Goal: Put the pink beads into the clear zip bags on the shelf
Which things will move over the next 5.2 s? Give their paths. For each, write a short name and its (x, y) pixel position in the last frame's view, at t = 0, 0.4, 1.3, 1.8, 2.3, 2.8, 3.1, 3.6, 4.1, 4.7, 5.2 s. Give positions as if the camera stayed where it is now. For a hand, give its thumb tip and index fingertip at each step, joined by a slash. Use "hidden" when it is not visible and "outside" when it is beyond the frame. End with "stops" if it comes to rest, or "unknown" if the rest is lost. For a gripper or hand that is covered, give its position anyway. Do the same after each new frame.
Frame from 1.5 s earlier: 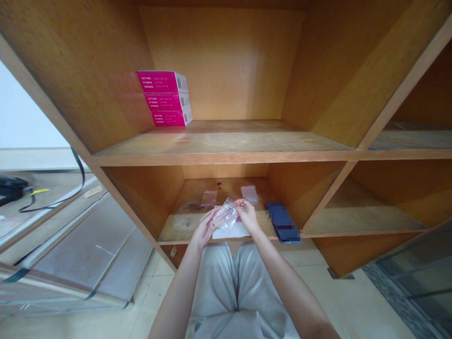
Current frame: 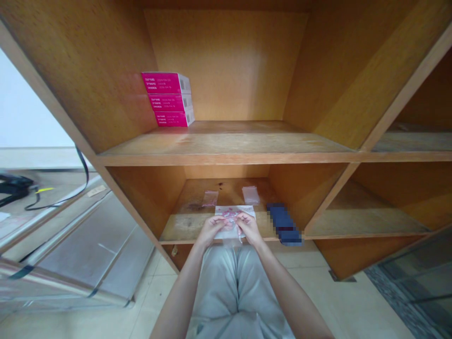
clear zip bag: (232, 228) (231, 232) (231, 234) (231, 235) (232, 236) (232, 230) (232, 229) (235, 221) (232, 215) (250, 191) (251, 192)
left hand: (227, 222)/(228, 221) (229, 223)/(230, 223) (231, 226)/(231, 225) (230, 225)/(230, 223) (228, 223)/(230, 224) (225, 219)/(226, 219) (225, 219)/(228, 218) (230, 223)/(231, 225) (225, 217)/(227, 218) (221, 217)/(225, 218) (221, 216)/(225, 218)
right hand: (235, 219)/(236, 223) (232, 222)/(233, 224) (232, 223)/(232, 224) (232, 223)/(232, 224) (234, 220)/(234, 225) (238, 217)/(237, 224) (239, 216)/(235, 220) (244, 211)/(241, 213) (239, 215)/(238, 215) (257, 189)/(255, 189) (255, 186)/(254, 189)

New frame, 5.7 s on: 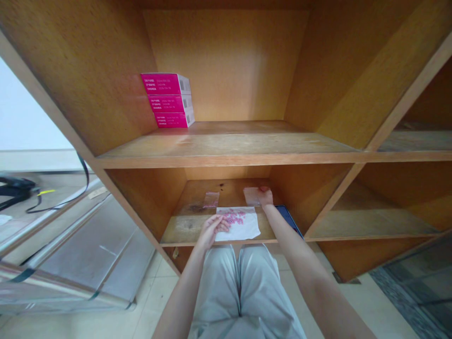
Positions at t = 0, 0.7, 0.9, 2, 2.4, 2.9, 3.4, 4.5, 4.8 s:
clear zip bag: (211, 200) (211, 200) (211, 200) (211, 200) (212, 199) (213, 197) (212, 193) (220, 210) (219, 210)
left hand: (222, 218)/(226, 220) (226, 222)/(228, 227) (228, 221)/(229, 228) (214, 207)/(214, 200) (215, 206)/(215, 206) (210, 197)/(212, 198) (205, 197)/(202, 195) (208, 211)/(208, 210) (207, 211)/(207, 210)

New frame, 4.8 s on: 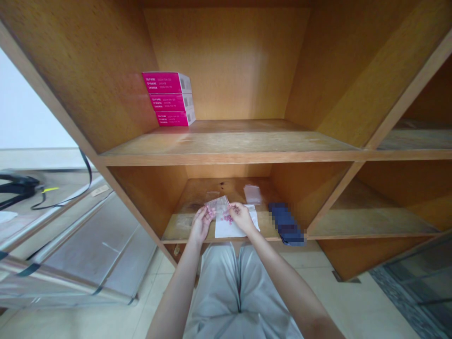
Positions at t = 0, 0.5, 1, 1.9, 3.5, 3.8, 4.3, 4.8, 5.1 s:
left hand: (208, 209)/(207, 208) (213, 216)/(213, 215) (213, 212)/(214, 210) (214, 212)/(214, 211) (211, 212)/(212, 213) (209, 210)/(210, 211) (212, 212)/(210, 205) (211, 211)/(208, 203) (217, 215)/(216, 208)
right hand: (230, 209)/(227, 209) (223, 208)/(221, 207) (217, 212)/(212, 212) (216, 211)/(213, 213) (220, 207)/(218, 210) (220, 205)/(218, 206) (224, 207)/(220, 205) (220, 209)/(219, 209) (214, 208)/(216, 211)

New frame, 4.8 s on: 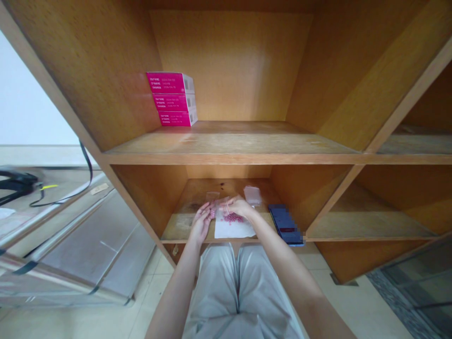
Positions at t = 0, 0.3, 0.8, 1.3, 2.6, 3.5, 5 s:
clear zip bag: (217, 207) (213, 206) (213, 210) (214, 210) (219, 210) (231, 209) (237, 210)
left hand: (211, 211)/(208, 203) (218, 215)/(217, 209) (221, 219)/(219, 204) (222, 214)/(219, 201) (225, 213)/(222, 204) (243, 218)/(238, 208) (244, 217)/(244, 208)
right hand: (221, 209)/(220, 209) (215, 208)/(217, 211) (219, 213)/(214, 212) (222, 210)/(219, 213) (250, 203)/(241, 199) (244, 201)/(234, 203) (248, 204)/(239, 202)

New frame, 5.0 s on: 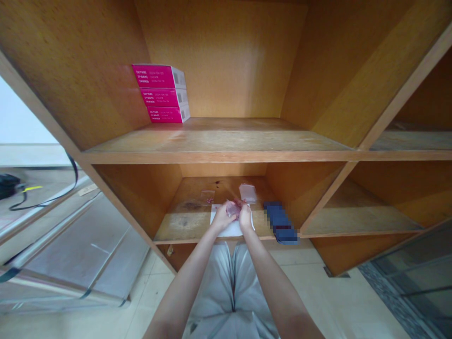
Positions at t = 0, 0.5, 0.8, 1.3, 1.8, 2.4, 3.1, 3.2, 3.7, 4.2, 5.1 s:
clear zip bag: (232, 209) (221, 208) (210, 211) (209, 212) (211, 213) (217, 206) (221, 217) (221, 221) (222, 223) (224, 226) (227, 231)
left hand: (238, 216)/(238, 207) (230, 212)/(226, 204) (219, 212)/(216, 205) (217, 212)/(215, 205) (216, 213)/(214, 202) (214, 212)/(214, 201) (216, 213)/(219, 210) (218, 214)/(220, 212) (218, 215)/(218, 214) (220, 217)/(220, 216) (224, 219)/(224, 220)
right hand: (243, 203)/(234, 201) (246, 202)/(236, 200) (247, 203)/(237, 200) (247, 203)/(237, 200) (224, 207)/(223, 212) (228, 206)/(229, 206) (226, 212)/(222, 209) (224, 214)/(221, 209) (230, 212)/(230, 215) (232, 214)/(231, 217) (228, 219)/(229, 221)

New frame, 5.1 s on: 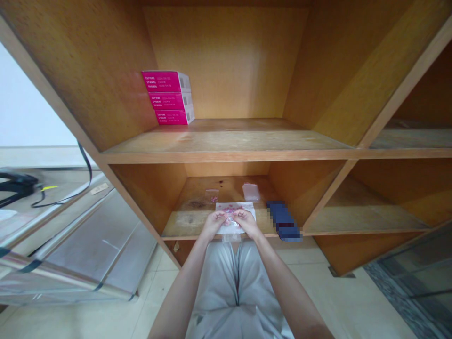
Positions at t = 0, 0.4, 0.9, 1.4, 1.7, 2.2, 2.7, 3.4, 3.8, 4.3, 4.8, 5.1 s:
clear zip bag: (231, 228) (231, 228) (232, 229) (232, 229) (232, 229) (231, 225) (229, 220) (226, 213) (228, 213) (242, 192) (250, 190) (250, 191)
left hand: (228, 216)/(229, 218) (229, 216)/(229, 218) (230, 218)/(230, 219) (230, 218)/(230, 219) (229, 216)/(230, 218) (225, 214)/(229, 212) (224, 214)/(226, 215) (224, 210)/(226, 212) (220, 209)/(223, 210) stops
right hand: (233, 217)/(233, 219) (233, 216)/(233, 218) (233, 217)/(233, 218) (232, 218)/(232, 218) (233, 216)/(233, 220) (236, 212)/(234, 218) (238, 210)/(234, 210) (237, 212)/(233, 210) (237, 211)/(233, 211) (247, 195)/(246, 192) (251, 188)/(254, 185) (254, 187)/(254, 186)

